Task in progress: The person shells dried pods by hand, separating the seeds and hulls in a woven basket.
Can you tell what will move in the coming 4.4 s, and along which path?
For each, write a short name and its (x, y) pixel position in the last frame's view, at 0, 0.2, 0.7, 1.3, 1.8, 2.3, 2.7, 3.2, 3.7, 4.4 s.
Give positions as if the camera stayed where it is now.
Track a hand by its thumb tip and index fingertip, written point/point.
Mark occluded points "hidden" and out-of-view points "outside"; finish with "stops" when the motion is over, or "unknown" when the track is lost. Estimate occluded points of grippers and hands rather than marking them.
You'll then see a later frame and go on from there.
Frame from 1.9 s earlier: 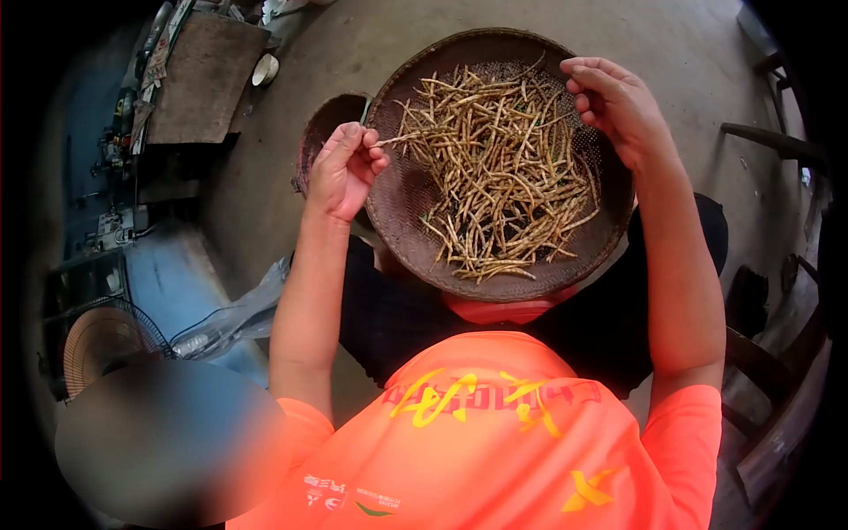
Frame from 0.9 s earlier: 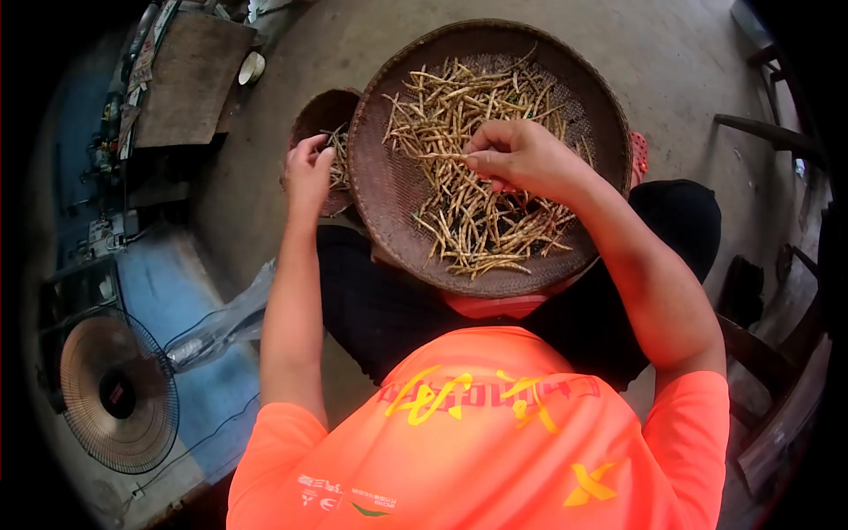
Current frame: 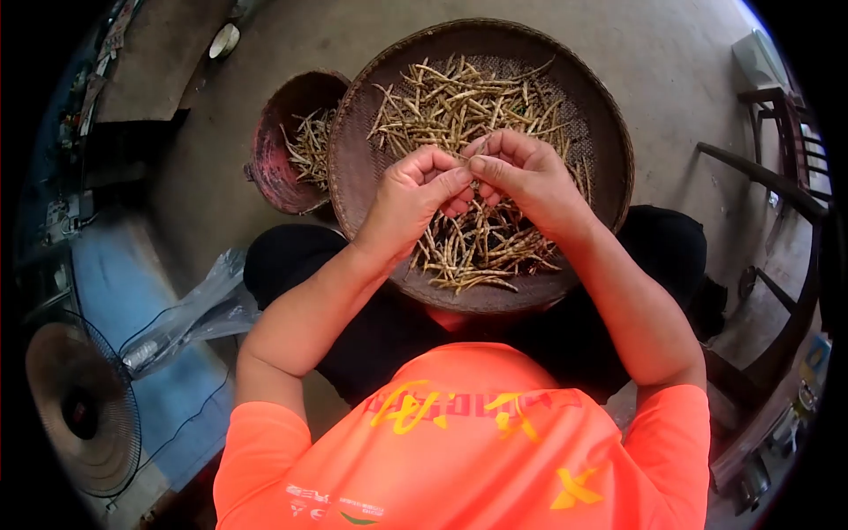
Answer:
dried bean pod: (465, 162) (467, 163) (474, 165) (476, 162) (479, 161) (480, 153) (481, 152) (476, 156) (473, 164) (484, 164)
left hand: (464, 171)/(464, 174) (461, 168)/(461, 173) (460, 161)/(471, 177) (469, 170)/(468, 167) (472, 161)/(476, 170) (473, 167)/(470, 162) (475, 161)/(480, 167) (462, 154)/(466, 168) (465, 158)/(465, 167) (473, 163)/(476, 162)
right hand: (475, 162)/(469, 160) (476, 158)/(466, 159) (485, 157)/(474, 155) (485, 153)/(482, 153) (487, 158)/(481, 154) (494, 149)/(487, 148) (495, 148)/(488, 147) (493, 150)/(485, 146) (489, 162)/(482, 160) (490, 162)/(487, 154)

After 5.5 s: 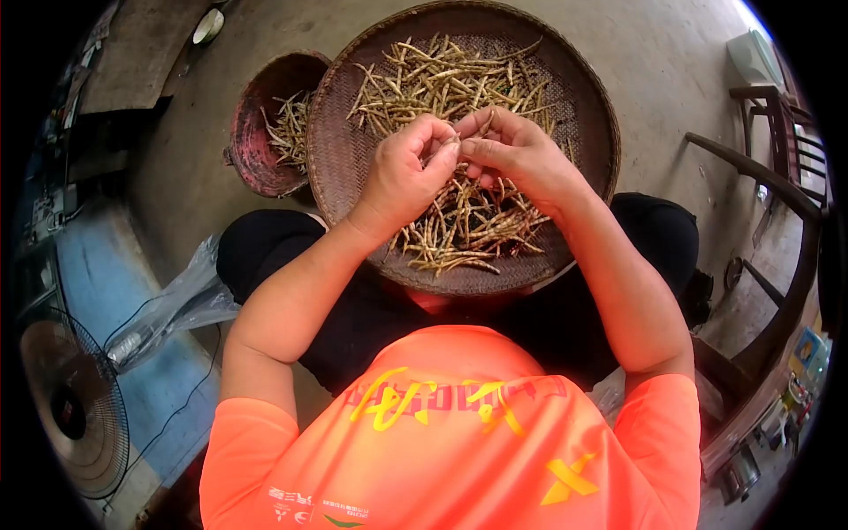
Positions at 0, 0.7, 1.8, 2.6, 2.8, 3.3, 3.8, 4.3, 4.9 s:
dried bean pod: (461, 139) (465, 140) (463, 141) (468, 145) (465, 150) (456, 146) (423, 129) hidden hidden
left hand: (453, 149)/(448, 142) (459, 143)/(457, 141) (455, 140)/(457, 147) (465, 145)/(466, 154) (460, 144)/(466, 152) (451, 144)/(455, 151) (413, 127)/(417, 130) (284, 102)/(276, 92) (405, 112)/(408, 109)
right hand: (467, 146)/(460, 135) (470, 136)/(465, 135) (468, 137)/(468, 140) (473, 140)/(472, 145) (474, 140)/(474, 145) (469, 141)/(468, 136) (490, 134)/(484, 131) (469, 182)/(471, 166) (473, 181)/(473, 170)

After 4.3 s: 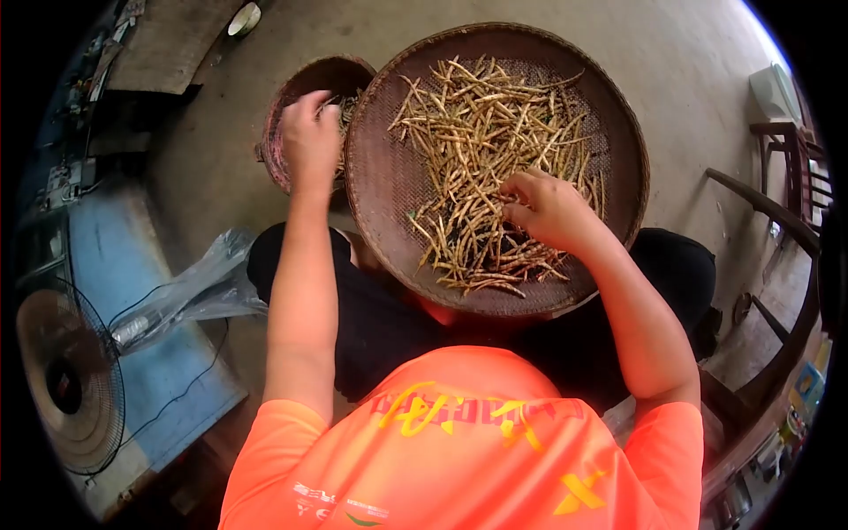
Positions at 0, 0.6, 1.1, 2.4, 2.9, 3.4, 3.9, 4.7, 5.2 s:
dried bean pod: hidden hidden (464, 130) (512, 169) (506, 171) (507, 166) (512, 167) (503, 176) (509, 164)
left hand: (331, 106)/(323, 94) (450, 131)/(453, 128) (457, 135)/(460, 127) (508, 173)/(505, 177) (497, 162)/(498, 170) (500, 165)/(503, 172) (507, 173)/(509, 173) (501, 169)/(508, 175) (505, 171)/(514, 159)
right hand: (510, 207)/(512, 192) (514, 207)/(514, 196) (514, 182)/(515, 172) (518, 157)/(516, 163) (515, 159)/(511, 168) (515, 163)/(514, 167) (525, 154)/(524, 159) (519, 163)/(520, 170) (521, 161)/(523, 170)

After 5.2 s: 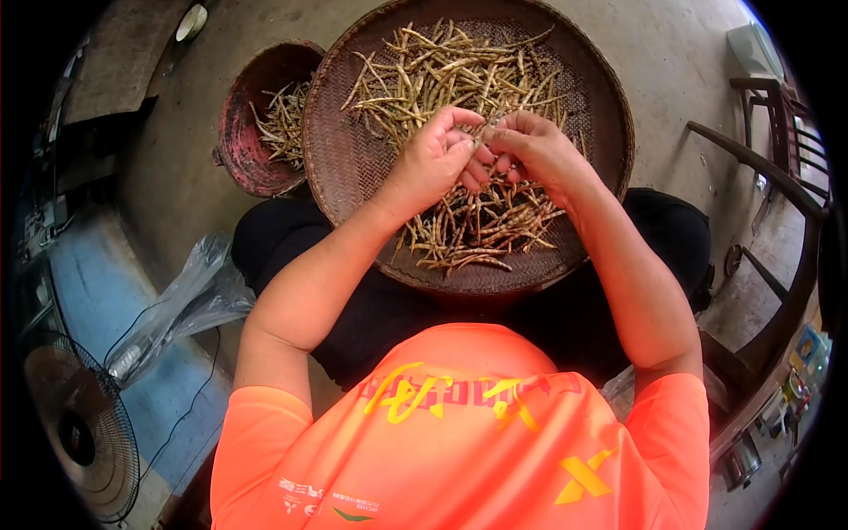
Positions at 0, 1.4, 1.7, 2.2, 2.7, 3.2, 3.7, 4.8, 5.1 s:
dried bean pod: (480, 134) (479, 142) (479, 147) (485, 146) (486, 142) (479, 155) (476, 144) hidden hidden
dried bean pod: hidden hidden hidden hidden hidden hidden hidden (410, 106) (440, 159)
left hand: (475, 143)/(484, 127) (476, 144)/(482, 152) (469, 160)/(478, 157) (480, 149)/(480, 158) (474, 149)/(474, 161) (470, 164)/(466, 176) (458, 159)/(455, 169) (407, 102)/(406, 93) (443, 126)/(446, 131)
right hand: (492, 129)/(495, 139) (484, 140)/(492, 149) (483, 145)/(490, 154) (494, 137)/(499, 146) (508, 123)/(507, 138) (491, 140)/(494, 144) (507, 137)/(503, 134) (499, 151)/(495, 144) (489, 129)/(487, 133)

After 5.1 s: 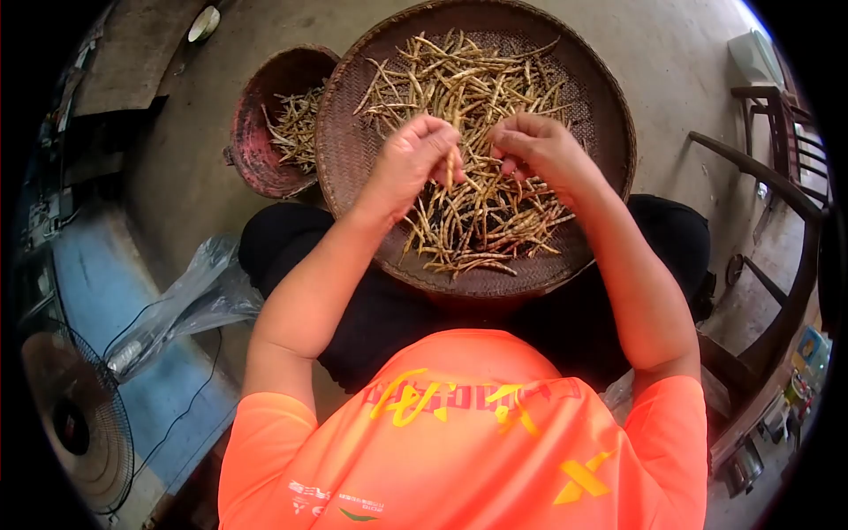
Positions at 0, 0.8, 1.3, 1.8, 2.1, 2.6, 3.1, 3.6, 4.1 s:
dried bean pod: (450, 162) (484, 152) (488, 146) (492, 153) (485, 147) (483, 143) (486, 141) stops
left hand: (453, 131)/(457, 136) (483, 155)/(481, 157) (489, 157)/(485, 165) (492, 161)/(485, 168) (484, 147)/(482, 158) stops

